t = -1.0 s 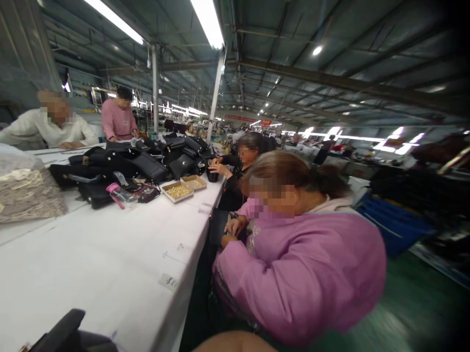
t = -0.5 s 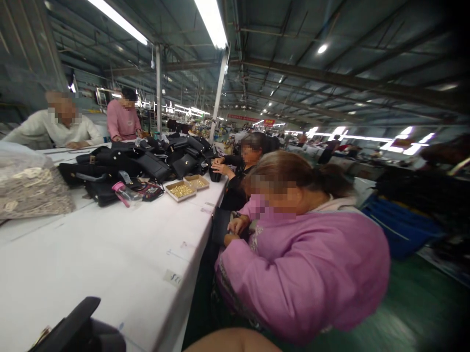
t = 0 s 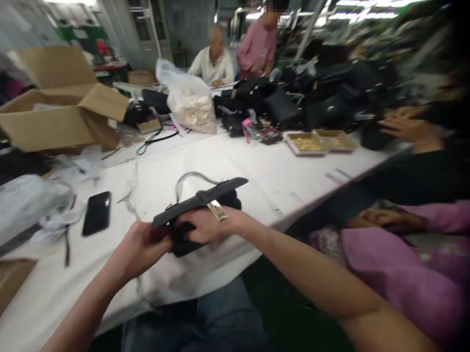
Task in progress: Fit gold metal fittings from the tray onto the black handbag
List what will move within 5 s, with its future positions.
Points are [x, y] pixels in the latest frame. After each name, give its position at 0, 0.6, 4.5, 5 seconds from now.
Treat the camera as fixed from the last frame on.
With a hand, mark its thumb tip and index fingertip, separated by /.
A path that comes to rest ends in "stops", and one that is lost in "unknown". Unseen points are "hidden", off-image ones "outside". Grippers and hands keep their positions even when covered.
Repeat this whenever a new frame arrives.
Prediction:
black handbag: [204, 217] [197, 223] hidden hidden
right hand: [182, 241]/[171, 240] [176, 236]/[169, 232] outside outside

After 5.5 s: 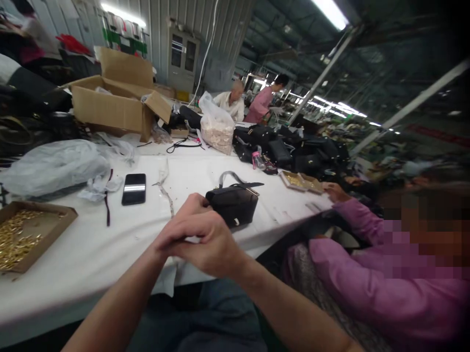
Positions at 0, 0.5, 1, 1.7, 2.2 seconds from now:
black handbag: [234, 205] [229, 212] [225, 210] stops
right hand: [159, 253]/[157, 249] [221, 200]/[218, 201] [222, 201]/[218, 205] [219, 204]/[216, 205] [216, 206]/[214, 206]

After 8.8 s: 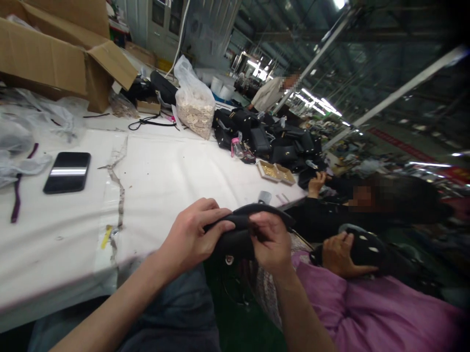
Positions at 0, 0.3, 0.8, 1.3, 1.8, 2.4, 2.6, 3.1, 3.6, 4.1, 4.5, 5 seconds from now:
black handbag: [236, 238] [243, 234] [244, 233] [239, 233] [240, 230] [242, 221] [253, 230] [265, 230] [262, 230] [257, 227] [254, 224] [208, 184]
left hand: [232, 221]/[239, 220] [237, 216]/[243, 214] [239, 215]/[241, 213] [233, 213]/[235, 211] [222, 225]/[224, 206] [225, 237]/[215, 197] [237, 237]/[227, 206] [248, 235]/[237, 206] [247, 234]/[231, 205] [241, 232]/[228, 205] [238, 236]/[231, 203] [186, 207]/[174, 198]
right hand: [247, 231]/[251, 221] [256, 233]/[251, 241] [254, 230]/[254, 238] [250, 226]/[244, 222] [257, 228]/[256, 229] [261, 222]/[263, 207] [267, 227]/[264, 214] [302, 232]/[282, 221] [288, 235]/[276, 219] [286, 241]/[272, 216] [277, 230]/[274, 213] [200, 176]/[196, 175]

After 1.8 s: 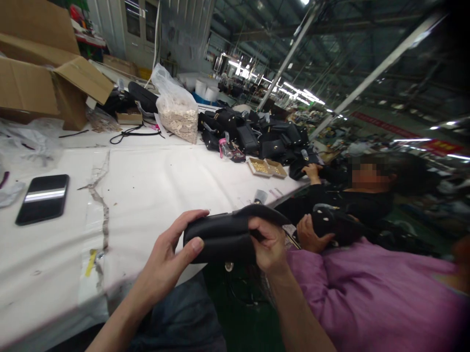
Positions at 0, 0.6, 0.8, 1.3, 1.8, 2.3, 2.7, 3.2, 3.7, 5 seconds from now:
black handbag: [224, 239] [227, 228] [239, 235] [253, 233] [250, 234] [244, 232] [241, 229] [188, 194] [165, 197] [145, 235]
left hand: [202, 237]/[205, 216] [212, 247]/[198, 206] [224, 246]/[212, 213] [236, 241]/[223, 211] [235, 240]/[217, 211] [228, 239]/[213, 212] [225, 244]/[215, 210] [166, 221]/[155, 213] [153, 242]/[151, 235] [129, 193]/[115, 188]
right hand: [243, 233]/[242, 234] [246, 227]/[247, 210] [253, 231]/[250, 217] [290, 230]/[270, 221] [275, 235]/[263, 220] [273, 243]/[258, 218] [264, 232]/[260, 213] [177, 187]/[176, 186] [186, 207]/[184, 204] unknown

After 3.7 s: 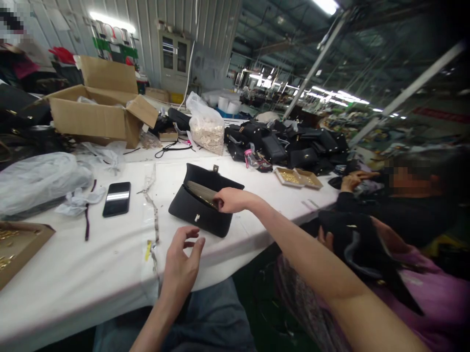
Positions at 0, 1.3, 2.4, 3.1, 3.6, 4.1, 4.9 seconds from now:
black handbag: [204, 202] [194, 231] [204, 264] [180, 256] [181, 279] [186, 277] [182, 272]
left hand: [202, 236]/[199, 231] [184, 197]/[173, 192] [172, 243]/[166, 235] [136, 246]/[148, 252] [140, 248]/[151, 244] [173, 287]/[153, 241] [149, 267]/[147, 240]

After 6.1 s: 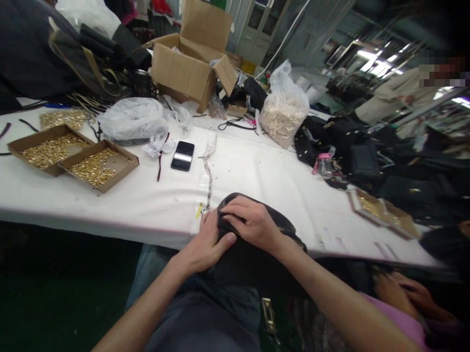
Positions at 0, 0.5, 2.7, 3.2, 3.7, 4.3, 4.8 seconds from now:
black handbag: [253, 249] [262, 251] hidden hidden [266, 272] [276, 275] [281, 274]
right hand: [227, 215]/[219, 213] [233, 224]/[228, 221] [84, 166]/[87, 167] [80, 150]/[84, 151] [272, 210]/[263, 211] [251, 233]/[249, 236] [250, 230]/[243, 233]

